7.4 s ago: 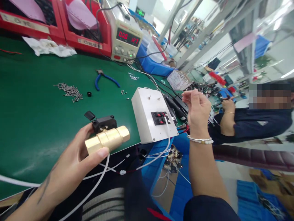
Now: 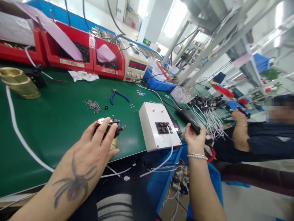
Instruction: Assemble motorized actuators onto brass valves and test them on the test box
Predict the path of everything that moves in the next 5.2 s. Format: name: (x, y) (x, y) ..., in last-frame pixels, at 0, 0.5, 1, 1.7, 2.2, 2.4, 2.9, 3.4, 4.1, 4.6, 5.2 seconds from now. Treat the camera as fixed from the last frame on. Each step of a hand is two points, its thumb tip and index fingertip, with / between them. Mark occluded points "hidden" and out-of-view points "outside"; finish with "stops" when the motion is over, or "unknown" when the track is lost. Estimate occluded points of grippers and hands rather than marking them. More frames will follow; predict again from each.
brass valve with black motorized actuator: (110, 132) (118, 139) (114, 143) (114, 144) (113, 145) (113, 145) (114, 145) (111, 142) (111, 139) (111, 139) (110, 142)
left hand: (115, 145)/(119, 123) (124, 144)/(115, 126) (119, 151)/(119, 127) (121, 157)/(120, 125) (121, 155)/(120, 124) (122, 156)/(120, 125) (122, 157)/(121, 126) (114, 126)/(115, 132) (111, 123)/(114, 130) (108, 122)/(113, 131) (115, 139)/(111, 130)
right hand: (202, 120)/(196, 125) (157, 101)/(157, 105) (154, 99)/(154, 110) (152, 103)/(152, 107) (152, 105)/(152, 108) stops

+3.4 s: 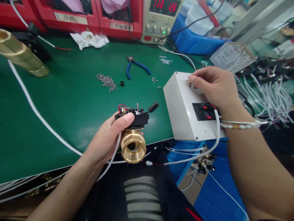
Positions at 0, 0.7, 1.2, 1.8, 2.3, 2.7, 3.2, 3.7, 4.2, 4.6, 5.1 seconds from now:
brass valve with black motorized actuator: (133, 132) (133, 127) (133, 127) (132, 132) (143, 146) (143, 148) (140, 141) (128, 126) (129, 127) (145, 149) (147, 149)
left hand: (135, 111)/(137, 118) (131, 106)/(135, 115) (127, 104)/(134, 116) (139, 129)/(132, 116) (151, 158)/(150, 128) (150, 159)/(150, 123) (150, 154)/(143, 122) (110, 105)/(122, 110) (105, 104)/(129, 117) (134, 124)/(141, 135) (130, 123)/(145, 140)
right hand: (188, 79)/(190, 80) (188, 79)/(187, 79) (189, 79)/(187, 79) (187, 77)/(186, 79) (191, 68)/(189, 84) (190, 71)/(189, 84) (192, 70)/(189, 84) (195, 68)/(187, 82) stops

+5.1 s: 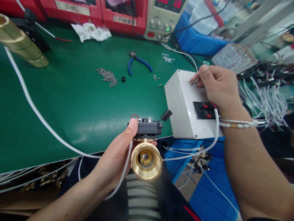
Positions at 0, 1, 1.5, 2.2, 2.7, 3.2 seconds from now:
brass valve with black motorized actuator: (146, 144) (145, 147) (147, 149) (151, 151) stops
right hand: (198, 66)/(190, 82) (199, 65)/(191, 82) (197, 62)/(192, 81) (191, 75)/(192, 79) (188, 79)/(191, 78) (183, 79)/(187, 78)

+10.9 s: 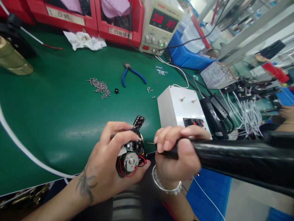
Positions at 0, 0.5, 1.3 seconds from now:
brass valve with black motorized actuator: (130, 155) (134, 156) (142, 163)
black electric screwdriver: (221, 157) (225, 148) (210, 95)
left hand: (140, 153)/(137, 139) (142, 154)/(140, 140) (145, 157)/(146, 135)
right hand: (176, 139)/(184, 139) (209, 113)/(196, 139) (197, 69)/(180, 113)

